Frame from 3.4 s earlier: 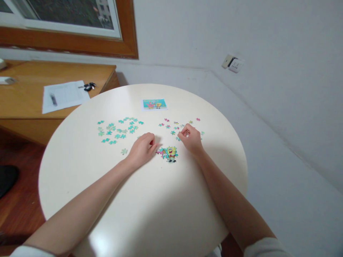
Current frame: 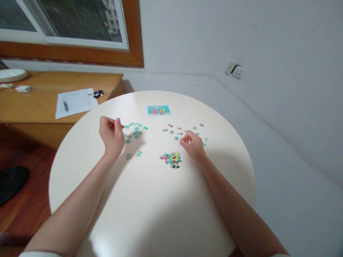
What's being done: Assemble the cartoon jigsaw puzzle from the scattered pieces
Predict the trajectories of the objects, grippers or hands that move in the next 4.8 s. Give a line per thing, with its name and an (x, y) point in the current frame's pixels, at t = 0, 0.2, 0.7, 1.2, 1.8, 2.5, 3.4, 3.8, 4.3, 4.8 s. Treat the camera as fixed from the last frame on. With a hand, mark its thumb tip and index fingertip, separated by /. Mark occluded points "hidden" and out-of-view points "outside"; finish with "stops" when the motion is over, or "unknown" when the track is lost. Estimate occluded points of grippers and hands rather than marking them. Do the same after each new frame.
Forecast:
left hand: (117, 118)/(115, 124) (111, 119)/(111, 125) (130, 131)/(133, 131) (135, 136)/(138, 138) (123, 131)/(126, 126) (130, 133)/(132, 130) (124, 134)/(129, 132) (129, 133)/(127, 133) (129, 133)/(126, 135) (126, 135)/(127, 133)

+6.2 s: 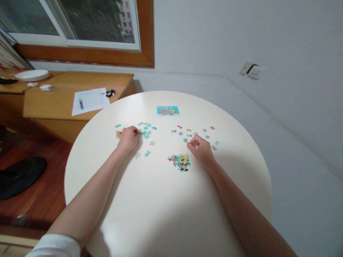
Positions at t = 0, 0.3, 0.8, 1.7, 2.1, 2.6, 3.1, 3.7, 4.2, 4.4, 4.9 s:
left hand: (137, 135)/(138, 134) (137, 133)/(141, 128) (134, 131)/(139, 127) (134, 130)/(137, 129) (131, 128)/(130, 134) (120, 130)/(122, 131) (114, 136)/(118, 136) (121, 137)/(120, 140) (138, 143)/(139, 140) stops

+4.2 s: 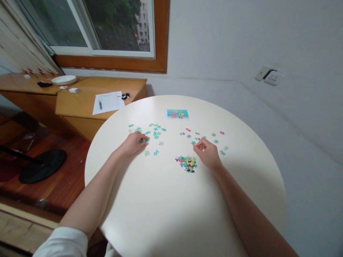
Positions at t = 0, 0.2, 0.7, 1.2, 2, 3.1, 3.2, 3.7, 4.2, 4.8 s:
left hand: (147, 143)/(149, 140) (147, 142)/(149, 140) (146, 141)/(148, 140) (146, 142)/(148, 141) (146, 142)/(147, 140) (131, 132)/(130, 137) (130, 133)/(130, 136) (130, 134)/(134, 133) (147, 135)/(149, 134) (147, 137)/(148, 136)

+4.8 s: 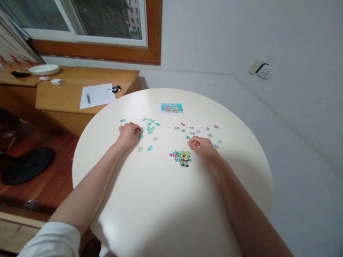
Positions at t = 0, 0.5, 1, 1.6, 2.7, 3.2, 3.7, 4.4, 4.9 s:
left hand: (140, 132)/(141, 132) (140, 132)/(140, 132) (140, 131)/(141, 132) (137, 128)/(140, 128) (137, 131)/(141, 131) (137, 131)/(142, 129) (138, 133)/(143, 132) (129, 127)/(132, 127) (115, 121)/(117, 121)

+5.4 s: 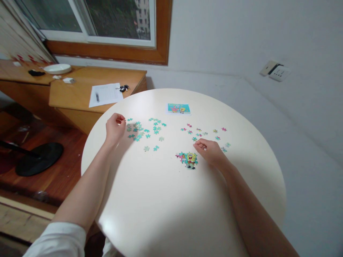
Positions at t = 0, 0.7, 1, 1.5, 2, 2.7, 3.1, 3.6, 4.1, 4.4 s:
left hand: (123, 122)/(124, 120) (121, 126)/(123, 120) (126, 124)/(131, 121) (135, 129)/(140, 129) (140, 128)/(139, 128) (137, 128)/(139, 127) (131, 125)/(134, 123) (123, 125)/(127, 122) (128, 125)/(130, 125) (128, 126)/(129, 126)

